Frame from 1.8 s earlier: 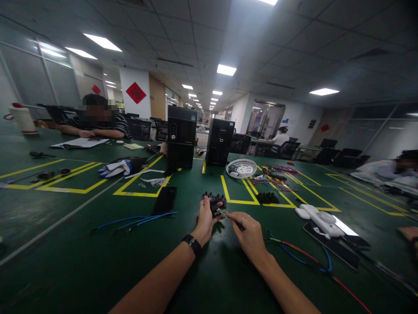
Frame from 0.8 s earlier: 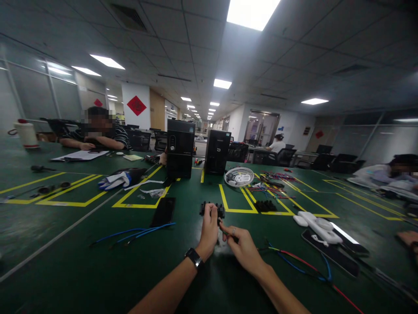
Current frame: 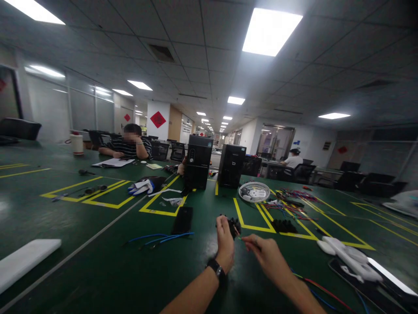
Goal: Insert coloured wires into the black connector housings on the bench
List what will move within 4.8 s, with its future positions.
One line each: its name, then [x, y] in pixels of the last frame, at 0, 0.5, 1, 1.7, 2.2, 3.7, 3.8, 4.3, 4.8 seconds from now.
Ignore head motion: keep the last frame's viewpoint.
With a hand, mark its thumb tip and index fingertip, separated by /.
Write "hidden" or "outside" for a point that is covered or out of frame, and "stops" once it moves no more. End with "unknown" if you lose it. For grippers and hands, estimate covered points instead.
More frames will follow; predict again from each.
green and yellow wire: [251, 245] [210, 246] [165, 247] stops
blue wire: [356, 295] [356, 295] [356, 295] [356, 295] [356, 295] hidden hidden [302, 252] [299, 259]
green and yellow wire: [295, 270] [295, 270] [295, 270] [295, 270] [295, 270] [322, 276] [311, 270] [321, 280] [321, 280]
black connector housing: [233, 229] [237, 236] [242, 243] [245, 226] [245, 226] [245, 226] [245, 226] hidden hidden
black connector housing: [279, 225] [279, 225] [279, 225] [282, 223] [271, 226] [238, 235] [237, 236] [243, 235] [236, 230]
left hand: [226, 217]/[230, 220] [244, 227]/[248, 231] [231, 223]/[236, 226] [237, 224]/[235, 221] [243, 234]/[243, 228] [236, 225]/[237, 224] [235, 226]/[236, 223] [243, 228]/[244, 225] [232, 222]/[235, 218]
right hand: [247, 239]/[240, 239] [225, 215]/[220, 213] [245, 254]/[239, 230] [269, 222]/[267, 215] [269, 235]/[268, 228] [287, 227]/[285, 229] [283, 233]/[282, 234] [293, 224]/[293, 225] [258, 237]/[255, 229]

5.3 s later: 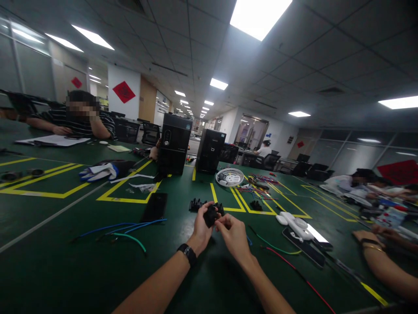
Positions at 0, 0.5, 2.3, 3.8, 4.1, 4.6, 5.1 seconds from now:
blue wire: [249, 240] [245, 230] [114, 235] stops
red wire: [300, 274] [300, 274] [300, 274] [351, 299] [287, 245] [258, 211] [286, 242]
black connector housing: [211, 215] [216, 213] [225, 218] [228, 212] stops
black connector housing: [256, 205] [256, 205] [256, 205] [212, 224] [213, 224] [202, 212] [207, 212]
left hand: [207, 207]/[212, 202] [217, 211]/[223, 206] [212, 206]/[213, 207] [211, 212]/[217, 211] [213, 213]/[220, 212] [200, 204]/[208, 202] [204, 202]/[210, 201]
right hand: [217, 220]/[218, 227] [216, 224]/[219, 232] [229, 229]/[226, 211] [269, 244]/[264, 237] [267, 244]/[263, 242] [227, 213]/[224, 213] [227, 218]/[223, 216]

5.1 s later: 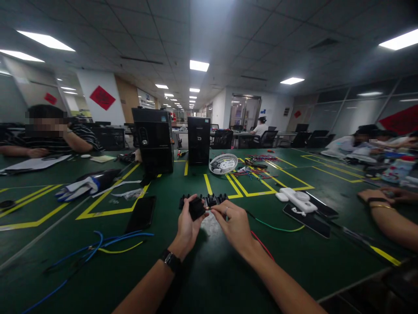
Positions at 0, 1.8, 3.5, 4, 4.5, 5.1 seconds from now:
red wire: [261, 244] [246, 219] hidden [162, 231] stops
green and yellow wire: [276, 229] [276, 229] [276, 229] [276, 229] [276, 229] [293, 217]
black connector housing: [197, 208] [196, 209] [225, 233] [211, 223] [233, 200] [267, 195]
black connector housing: [183, 202] [183, 202] [183, 202] [183, 202] [192, 203] [180, 201]
left hand: [188, 199]/[196, 195] [191, 202]/[196, 198] [231, 220]/[230, 221] [207, 208]/[209, 208] [198, 206]/[196, 199] [186, 206]/[184, 193]
right hand: [214, 211]/[209, 210] [209, 219]/[205, 214] unknown

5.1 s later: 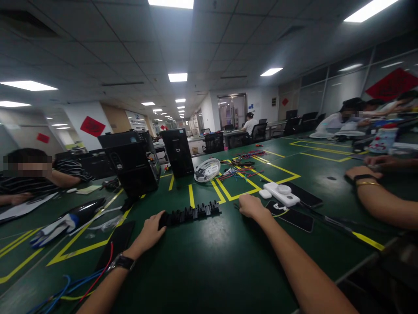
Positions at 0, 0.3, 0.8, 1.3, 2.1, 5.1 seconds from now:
green and yellow wire: [274, 215] [270, 209] [240, 221] [233, 227] [234, 230] [101, 268]
black connector housing: [164, 219] [190, 210] [183, 220] [191, 218] [191, 217] [188, 207]
black connector housing: [176, 217] [204, 209] [215, 204] stops
row of black connector housings: [195, 213] [218, 206] [235, 199] stops
left hand: [165, 224]/[165, 211] [194, 214]/[192, 205] [196, 219]/[187, 209] [196, 222]/[186, 205] [196, 219]/[190, 208] [43, 244]/[61, 227]
right hand: [244, 206]/[242, 204] [241, 190]/[240, 188] [207, 217]/[205, 212] [200, 221]/[200, 223] [198, 233]/[198, 237] [179, 216]/[177, 203]

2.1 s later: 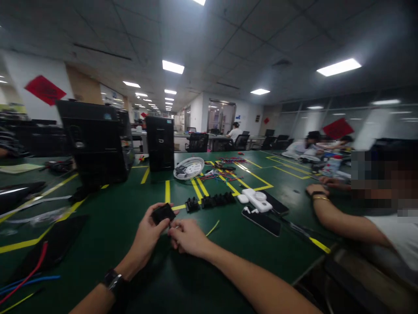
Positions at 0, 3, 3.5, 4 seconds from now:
red wire: [29, 276] [29, 276] outside [148, 255]
green and yellow wire: [210, 231] [18, 279] [72, 251] [160, 242]
bunch of blue wires: [23, 283] [23, 283] outside [99, 307]
black connector housing: [163, 215] [160, 204] [163, 207] [163, 207]
left hand: [171, 217]/[165, 204] outside outside unknown
right hand: [171, 233]/[169, 237] [149, 213]/[150, 198] outside outside/[105, 302]

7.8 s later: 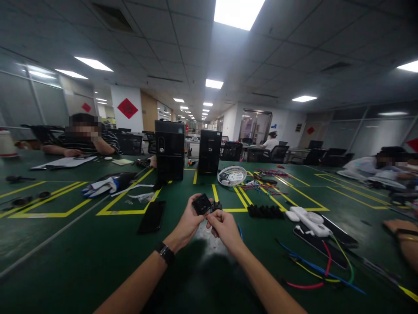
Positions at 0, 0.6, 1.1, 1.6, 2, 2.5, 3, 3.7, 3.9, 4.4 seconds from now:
blue wire: [239, 230] [243, 230] [249, 233] [244, 233] [240, 233] [230, 205] [158, 226] [152, 240] stops
black connector housing: [202, 205] [206, 207] [211, 212] [209, 211] [200, 217] [198, 221] [213, 211] [233, 208] [225, 207] [221, 209]
left hand: [209, 215]/[201, 196] [207, 217]/[205, 196] [207, 208]/[211, 200] [207, 204]/[208, 202] [195, 202]/[200, 203] [193, 204]/[207, 210] [207, 195]/[213, 201] [215, 204]/[217, 199] [206, 212]/[210, 207] [214, 223]/[217, 215]

